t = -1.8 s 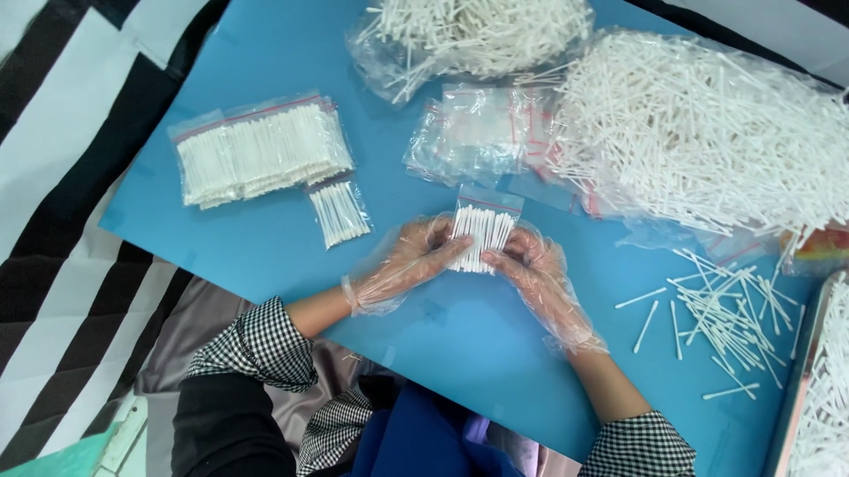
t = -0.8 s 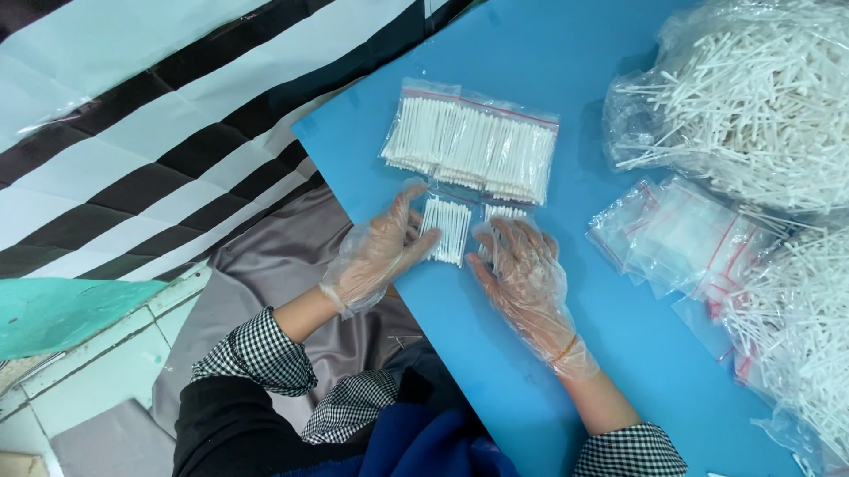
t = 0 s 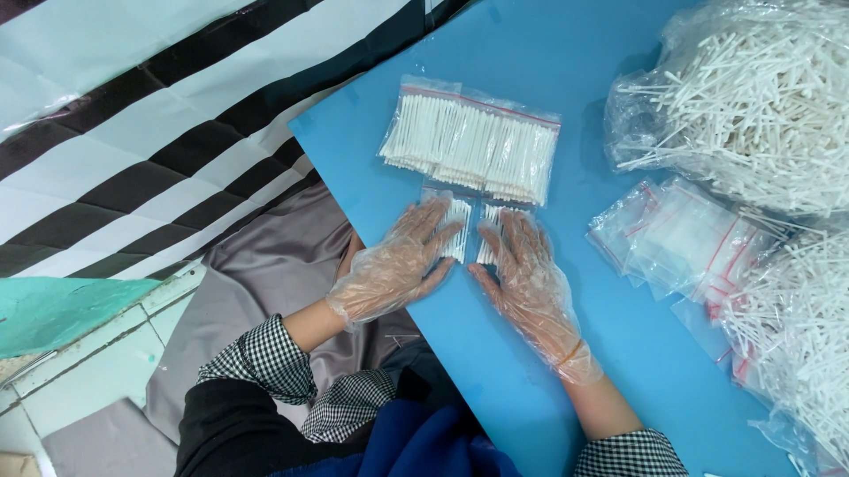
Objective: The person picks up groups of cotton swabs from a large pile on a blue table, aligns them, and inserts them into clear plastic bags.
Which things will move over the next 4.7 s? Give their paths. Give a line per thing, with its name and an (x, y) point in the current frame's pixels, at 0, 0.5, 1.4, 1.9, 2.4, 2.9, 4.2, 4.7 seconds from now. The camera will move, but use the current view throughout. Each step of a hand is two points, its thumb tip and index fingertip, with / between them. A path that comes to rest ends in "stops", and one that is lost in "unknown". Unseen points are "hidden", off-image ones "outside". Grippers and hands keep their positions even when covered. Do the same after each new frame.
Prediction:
clear zip bag of cotton swabs: (448, 225) (457, 176) stops
small bunch of white cotton swabs: hidden hidden hidden hidden (776, 473) (770, 476) (735, 432) (761, 355)
left hand: (453, 262)/(461, 222) (471, 287)/(489, 238) (580, 313)/(620, 265) (685, 421)/(742, 374) outside/(812, 459) outside/(809, 467) outside (751, 372)/(750, 391)
right hand: (467, 266)/(480, 226) (468, 270)/(490, 228) (585, 296)/(632, 265) (695, 405)/(765, 405) (739, 472)/(814, 469) (747, 471)/(770, 467) (695, 425)/(723, 445) (709, 416)/(759, 418)

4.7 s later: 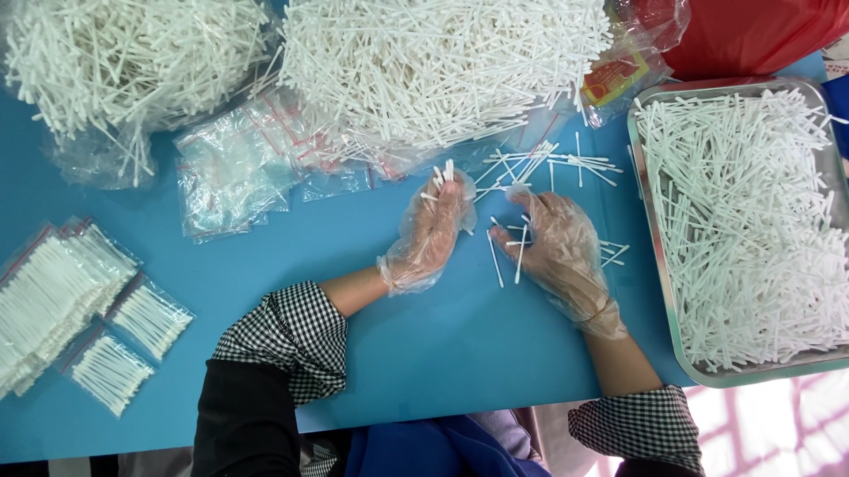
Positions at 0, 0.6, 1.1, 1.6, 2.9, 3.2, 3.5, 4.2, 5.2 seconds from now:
small bunch of white cotton swabs: (443, 182) (425, 210) (391, 193) (401, 203) hidden hidden hidden hidden (462, 240)
left hand: (457, 195)/(467, 208) (462, 217)/(441, 237) (420, 179)/(415, 213) (431, 189)/(434, 217) (457, 247)/(449, 255) (414, 262)/(410, 264) (459, 260)/(454, 257) (474, 277)/(467, 273) (461, 246)/(471, 256)
right hand: (495, 233)/(512, 197) (492, 249)/(496, 196) (471, 230)/(457, 206) (454, 249)/(457, 241) (512, 257)/(512, 242) (465, 264)/(450, 249) (487, 290)/(486, 276) (445, 274)/(434, 237) (479, 237)/(469, 206)

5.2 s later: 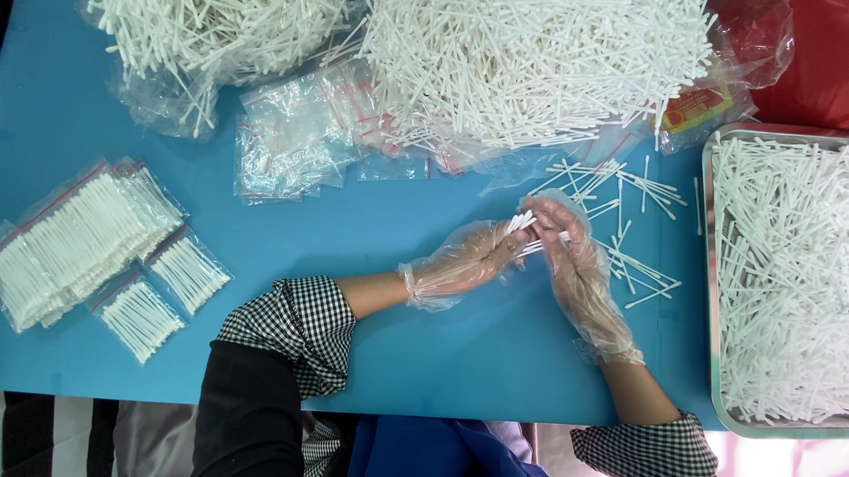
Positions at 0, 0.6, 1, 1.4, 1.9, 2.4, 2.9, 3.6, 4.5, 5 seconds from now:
small bunch of white cotton swabs: (527, 232) (524, 230) (514, 218) (505, 226) (499, 240) (492, 256) (458, 234) (441, 219) stops
left hand: (530, 238)/(534, 250) (536, 247)/(537, 244) (517, 223)/(522, 240) (504, 220)/(517, 236) (505, 261)/(513, 261) (504, 268)/(505, 282) (475, 249)/(471, 236) (437, 201)/(434, 183) (449, 213)/(447, 192) (530, 239)/(526, 184)
right hand: (546, 232)/(538, 200) (551, 234)/(565, 206) (572, 239)/(586, 240) (503, 266)/(506, 241) (518, 260)/(517, 240) (489, 273)/(489, 236) (463, 220)/(454, 212) (478, 209)/(465, 189) (510, 226)/(488, 204) (546, 232)/(546, 210)

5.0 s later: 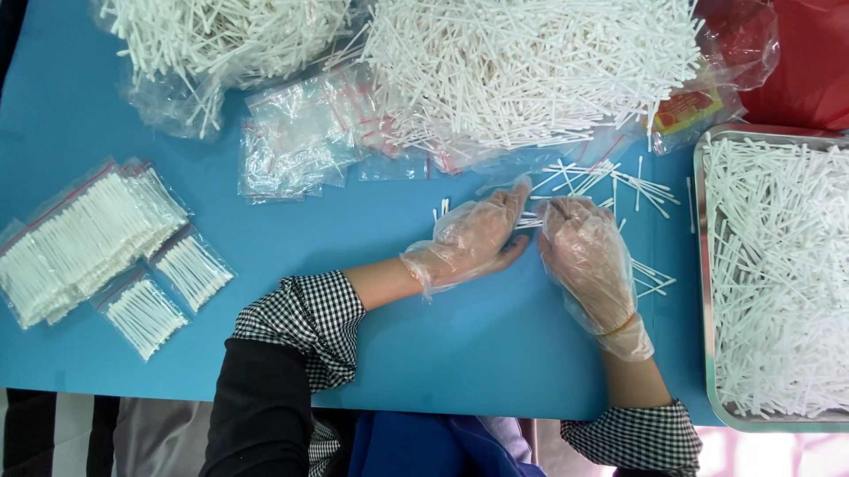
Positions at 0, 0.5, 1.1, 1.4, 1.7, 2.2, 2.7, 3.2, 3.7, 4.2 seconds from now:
small bunch of white cotton swabs: (533, 220) (550, 202) (533, 224) (524, 209) (512, 181) (534, 217) (540, 220) (515, 210) (524, 218) (530, 229)
left hand: (528, 240)/(524, 186) (530, 237)/(522, 184) (544, 236)/(548, 220) (533, 213)/(541, 208) (523, 181)/(532, 183) (535, 222)/(540, 221) (540, 237)/(552, 233) (523, 204)/(531, 208) (525, 226)/(539, 210) (534, 242)/(544, 230)
right hand: (544, 233)/(543, 212) (564, 218)/(567, 202) (539, 225)/(547, 215) (533, 224)/(536, 214) (574, 205)/(550, 213) (561, 203)/(557, 197) (545, 217)/(555, 208) (519, 237)/(513, 230) (547, 231)/(536, 215) (534, 228)/(539, 223)

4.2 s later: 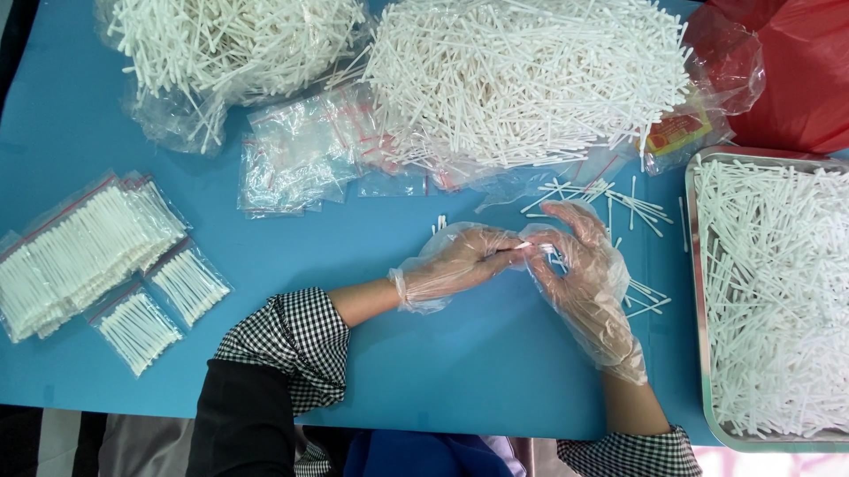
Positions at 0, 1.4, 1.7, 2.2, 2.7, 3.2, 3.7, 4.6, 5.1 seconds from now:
small bunch of white cotton swabs: (439, 225) (439, 225) (439, 225) (439, 225) (428, 245) (431, 236) (434, 228) stops
small bunch of white cotton swabs: (523, 246) (522, 245) (506, 266) (479, 243) (435, 244) (440, 236) (445, 227) stops
small bunch of white cotton swabs: hidden hidden hidden hidden hidden hidden hidden (582, 197) (568, 219)
left hand: (526, 259)/(536, 248) (511, 247)/(524, 254) (492, 269)/(498, 285) (450, 254)/(440, 205) (446, 289)/(433, 214) (473, 283)/(480, 222) (549, 237)/(573, 197) (546, 231)/(541, 242) (547, 223)/(542, 230)
right hand: (527, 246)/(532, 241) (516, 253)/(516, 231) (519, 267)/(522, 227) (484, 220)/(482, 211) (435, 234)/(442, 194) (536, 239)/(522, 210) (598, 224)/(582, 194) (587, 221)/(568, 195) (581, 220)/(589, 209)

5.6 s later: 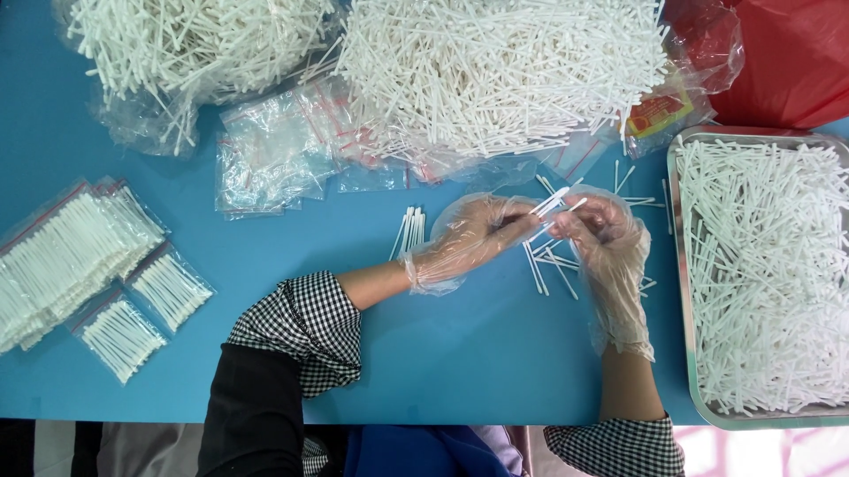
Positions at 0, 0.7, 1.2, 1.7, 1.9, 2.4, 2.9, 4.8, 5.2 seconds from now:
small bunch of white cotton swabs: (545, 208) (526, 200) (529, 204) (541, 217) (521, 219) (537, 238) (546, 224) (517, 203) (504, 186)
left hand: (537, 223)/(549, 217) (523, 216)/(530, 225) (519, 219)/(528, 226) (529, 232)/(544, 230) (517, 229)/(524, 233) (535, 247)/(515, 262) (541, 227)/(525, 257) (512, 202)/(528, 216) (507, 183)/(533, 193)
right hand: (558, 216)/(567, 197) (522, 245)/(535, 243) (558, 216)/(566, 226) (534, 222)/(546, 185) (516, 231)/(528, 213) (532, 231)/(545, 193) (540, 227)/(550, 192) (553, 212)/(561, 208) (502, 234)/(510, 229)

